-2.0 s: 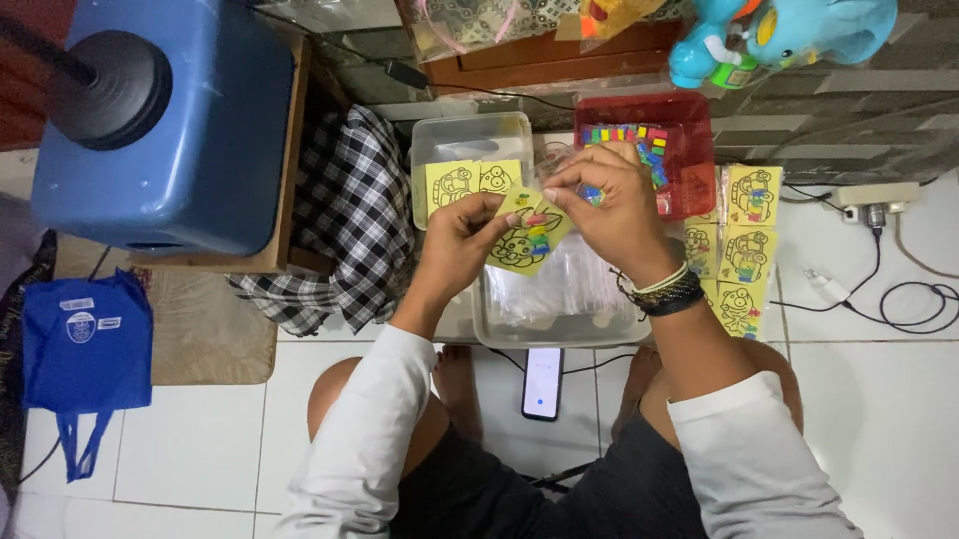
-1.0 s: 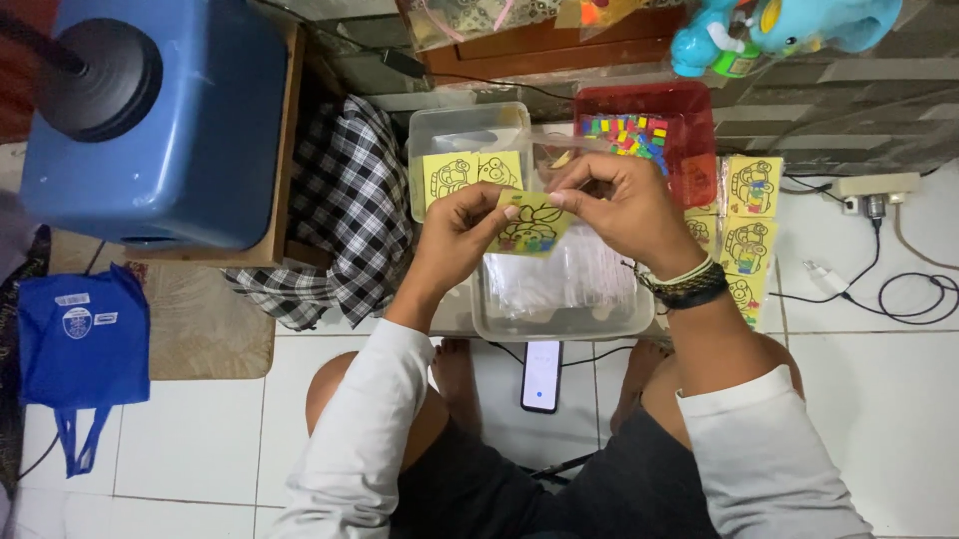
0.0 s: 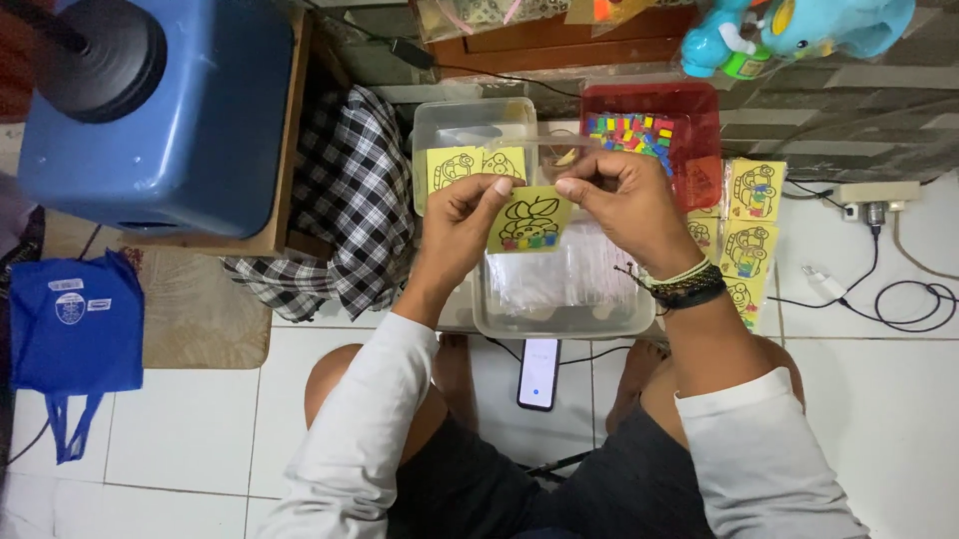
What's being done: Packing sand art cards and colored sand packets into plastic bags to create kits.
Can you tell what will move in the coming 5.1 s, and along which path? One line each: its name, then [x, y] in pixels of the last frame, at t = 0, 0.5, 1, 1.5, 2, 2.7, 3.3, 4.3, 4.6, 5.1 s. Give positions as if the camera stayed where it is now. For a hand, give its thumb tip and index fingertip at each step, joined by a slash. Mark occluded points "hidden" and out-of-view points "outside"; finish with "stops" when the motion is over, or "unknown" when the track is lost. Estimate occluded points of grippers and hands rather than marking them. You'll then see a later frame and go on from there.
bagged yellow fruit-character sand art kit: [529, 220] [531, 217] [533, 213] [536, 205] [534, 216] [532, 208] [535, 210] [549, 193] [556, 175] [618, 177]
left hand: [509, 179]/[522, 180] [517, 187]/[535, 186] [501, 175]/[522, 176] [512, 184]/[470, 105] [517, 200]/[526, 176] [518, 186]/[530, 163] [514, 190]/[512, 181] [519, 193]/[518, 179] [523, 180]/[511, 182] [582, 192]/[575, 192]
right hand: [557, 188]/[560, 178] [564, 183]/[563, 175] [566, 160]/[563, 164] [585, 152]/[585, 144] [586, 161]/[593, 143] [561, 186]/[564, 160] [564, 187]/[569, 185] [572, 174]/[582, 169] [584, 164]/[593, 155] [665, 170]/[675, 170]

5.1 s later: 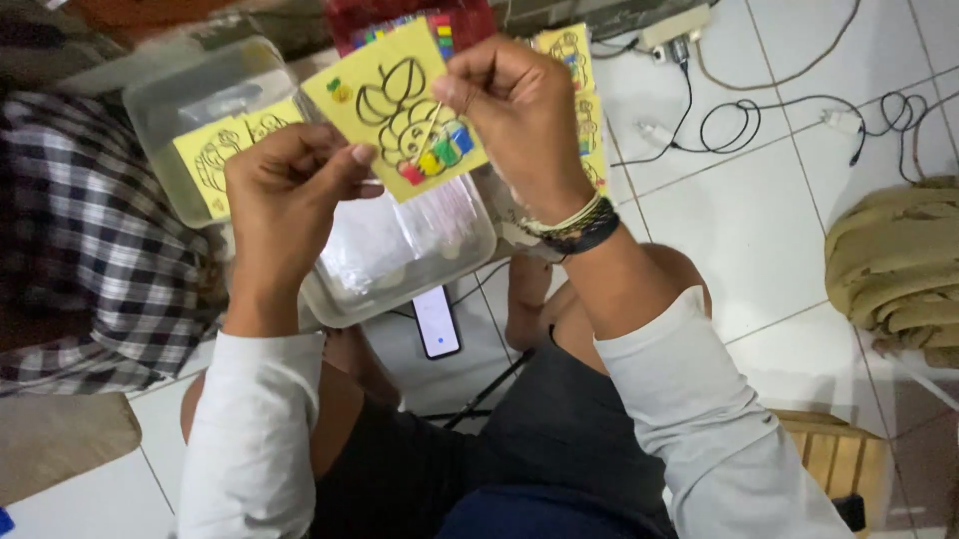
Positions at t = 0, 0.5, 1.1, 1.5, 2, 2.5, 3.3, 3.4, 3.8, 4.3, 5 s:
bagged yellow fruit-character sand art kit: [399, 114] [663, 65] [597, 209] [590, 202] [602, 199] [572, 215] stops
clear plastic bag: hidden hidden hidden hidden hidden hidden [396, 216] [393, 215] [338, 203] [272, 145] [290, 162]
left hand: [360, 148]/[354, 150] [242, 136]/[234, 128] [208, 202]/[217, 219] [255, 206]/[242, 196] [287, 206]/[277, 185] [396, 258]/[379, 206] [374, 223]/[372, 222] [367, 218]/[369, 216] [304, 189]/[305, 186] [288, 209]/[226, 135] [300, 198]/[301, 177]
right hand: [436, 90]/[444, 88] [726, 31]/[742, 31] [617, 198]/[618, 192] [600, 201]/[603, 180] [598, 202]/[596, 187] [506, 67]/[491, 29] [436, 183]/[432, 159] [443, 173]/[437, 150] [348, 192]/[355, 182] [288, 186]/[290, 186] [309, 134]/[301, 94]

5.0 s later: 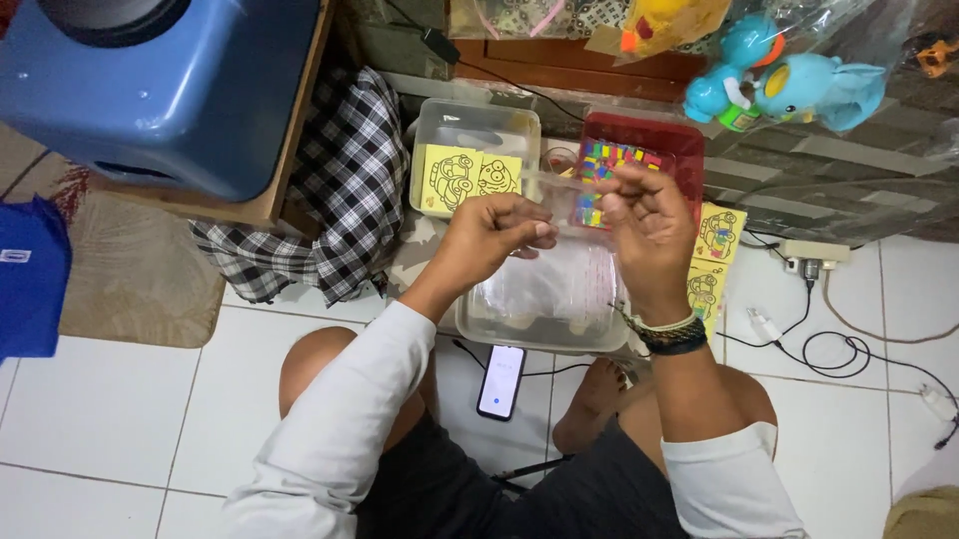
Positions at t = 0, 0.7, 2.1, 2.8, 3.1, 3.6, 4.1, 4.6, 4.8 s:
clear plastic bag: [563, 204] [553, 215] [414, 104] [471, 135] [555, 190] [560, 233] [552, 234] [559, 221] [556, 223]
yellow sand art card with car drawing: [450, 178] [450, 178] hidden [609, 169] [668, 165] [633, 168] [605, 185] [565, 219] [560, 224]
left hand: [543, 229]/[549, 215] [544, 247]/[545, 224] [412, 140]/[404, 126] [486, 173]/[484, 159] [531, 215]/[532, 208] [545, 230]/[550, 216] [545, 238]/[549, 221] [541, 236]/[541, 225] [542, 236]/[541, 228]
right hand: [606, 195]/[618, 169] [558, 235]/[562, 231] [488, 162]/[496, 166] [666, 178]/[666, 167] [717, 177]/[716, 179] [679, 172]/[677, 177] [641, 182]/[649, 161] [601, 200]/[608, 199] [595, 200]/[597, 199]

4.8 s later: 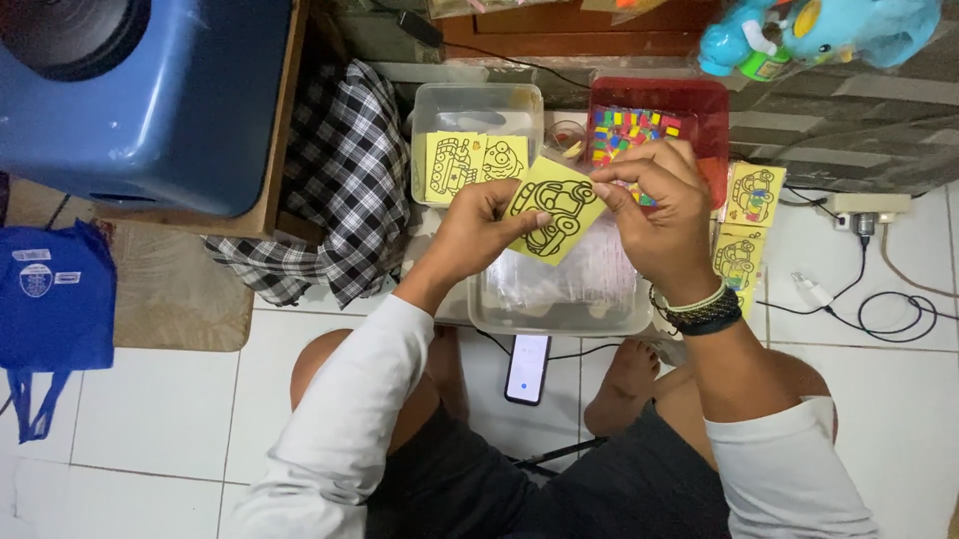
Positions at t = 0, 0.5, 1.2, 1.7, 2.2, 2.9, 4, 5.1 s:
clear plastic bag: [554, 207] [551, 219] [553, 224] [547, 221] [543, 223] [557, 200] [511, 148] [567, 191]
yellow sand art card with car drawing: [553, 210] [536, 237] [541, 240] [532, 244] [529, 247] [542, 222] [499, 182] [546, 209]
strip of colored sand packets: hidden hidden hidden hidden hidden hidden [642, 176] [597, 213]
left hand: [542, 221]/[541, 212] [544, 232]/[542, 226] [547, 239]/[550, 225] [545, 227]/[546, 214] [545, 218]/[548, 203] [533, 237]/[532, 228] [494, 199]/[486, 194] [529, 220]/[522, 210]
right hand: [593, 180]/[594, 178] [591, 194]/[583, 200] [582, 228]/[580, 222] [584, 198]/[573, 201] [567, 227]/[562, 213] [582, 198]/[583, 191] [642, 177]/[638, 172] [603, 201]/[606, 204]

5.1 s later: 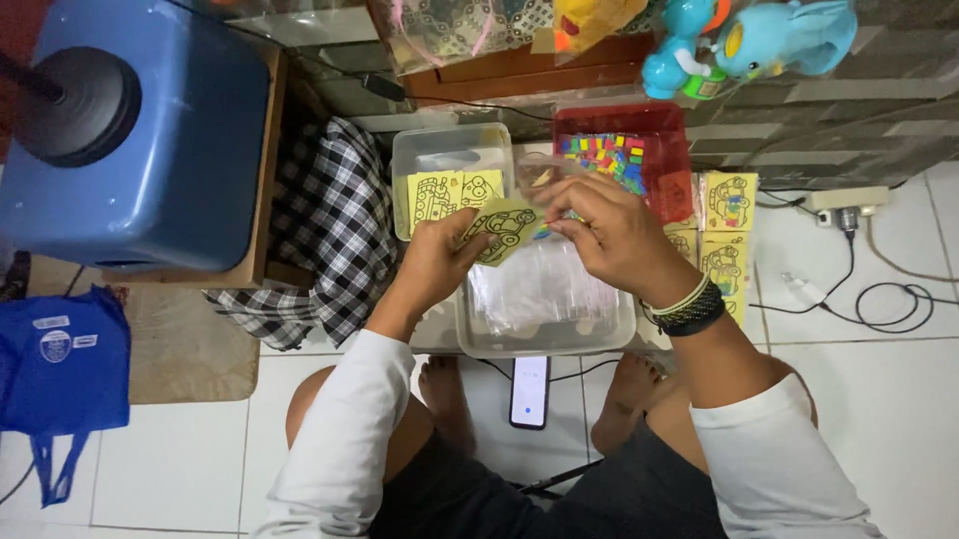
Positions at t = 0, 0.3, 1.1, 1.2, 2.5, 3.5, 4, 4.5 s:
clear plastic bag: [520, 213] [517, 211] [523, 217] [522, 218] [527, 216] [464, 175] [437, 157] [422, 148]
yellow sand art card with car drawing: [502, 231] [502, 228] [512, 233] [512, 235] [522, 235] [462, 191] [434, 181] [423, 172]
strip of colored sand packets: [544, 231] [557, 185] [539, 207] [535, 207] [527, 255] [462, 218] [437, 205] [429, 199]
left hand: [493, 242]/[484, 233] [500, 239]/[493, 233] [503, 250]/[503, 235] [505, 249]/[504, 235] [516, 248]/[513, 238] [447, 203]/[450, 184] [420, 189]/[424, 176] [408, 186]/[411, 166]
right hand: [547, 218]/[551, 221] [588, 168]/[585, 165] [550, 185]/[544, 170] [553, 183]/[541, 178] [538, 195]/[540, 193] [535, 149]/[524, 131] [525, 168]/[528, 161] [538, 164]/[549, 158]

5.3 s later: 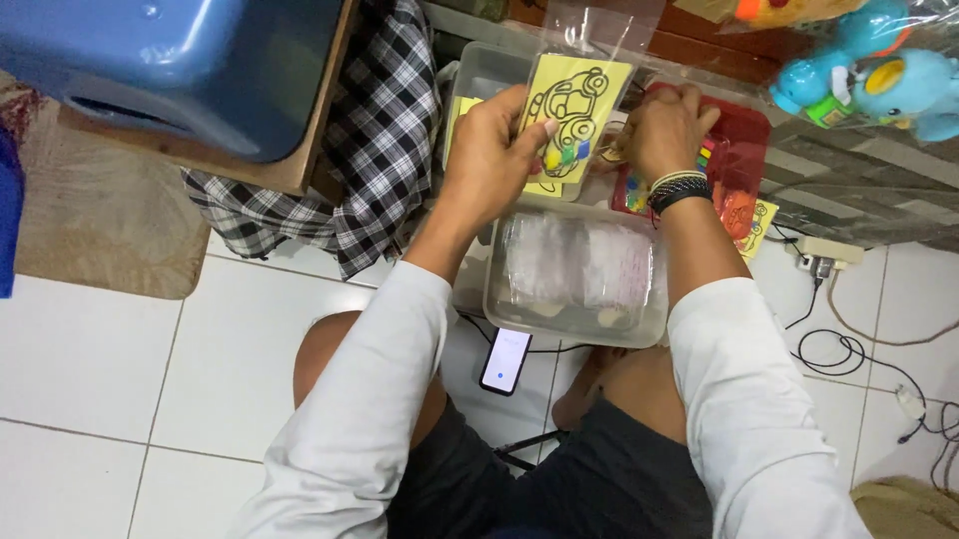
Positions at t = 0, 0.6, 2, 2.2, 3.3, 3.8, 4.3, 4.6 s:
clear plastic bag: [581, 90] [603, 108] [673, 203] [676, 200] [682, 195] [684, 198] [684, 196] [695, 198]
yellow sand art card with car drawing: [569, 118] [585, 143] [656, 224] [659, 222] [671, 219] [671, 221] [672, 229] [678, 227]
strip of colored sand packets: [562, 156] [575, 174] [644, 254] [642, 250] [665, 242] [663, 239] [659, 248] [667, 249]
small wooden stick: [616, 144] [732, 126] [698, 203] hidden hidden hidden hidden hidden
left hand: [547, 128]/[555, 109] [572, 149]/[565, 151] [633, 229]/[637, 224] [630, 227]/[634, 221] [692, 181]/[699, 179] [675, 171]/[684, 165] [655, 157]/[677, 118] [686, 216]/[719, 143]
right hand: [622, 140]/[633, 134] [738, 133]/[753, 120] [698, 196]/[708, 179] [721, 186]/[727, 180] [707, 182]/[709, 178] [711, 186]/[705, 206] [728, 181]/[715, 205] [730, 179]/[718, 199]

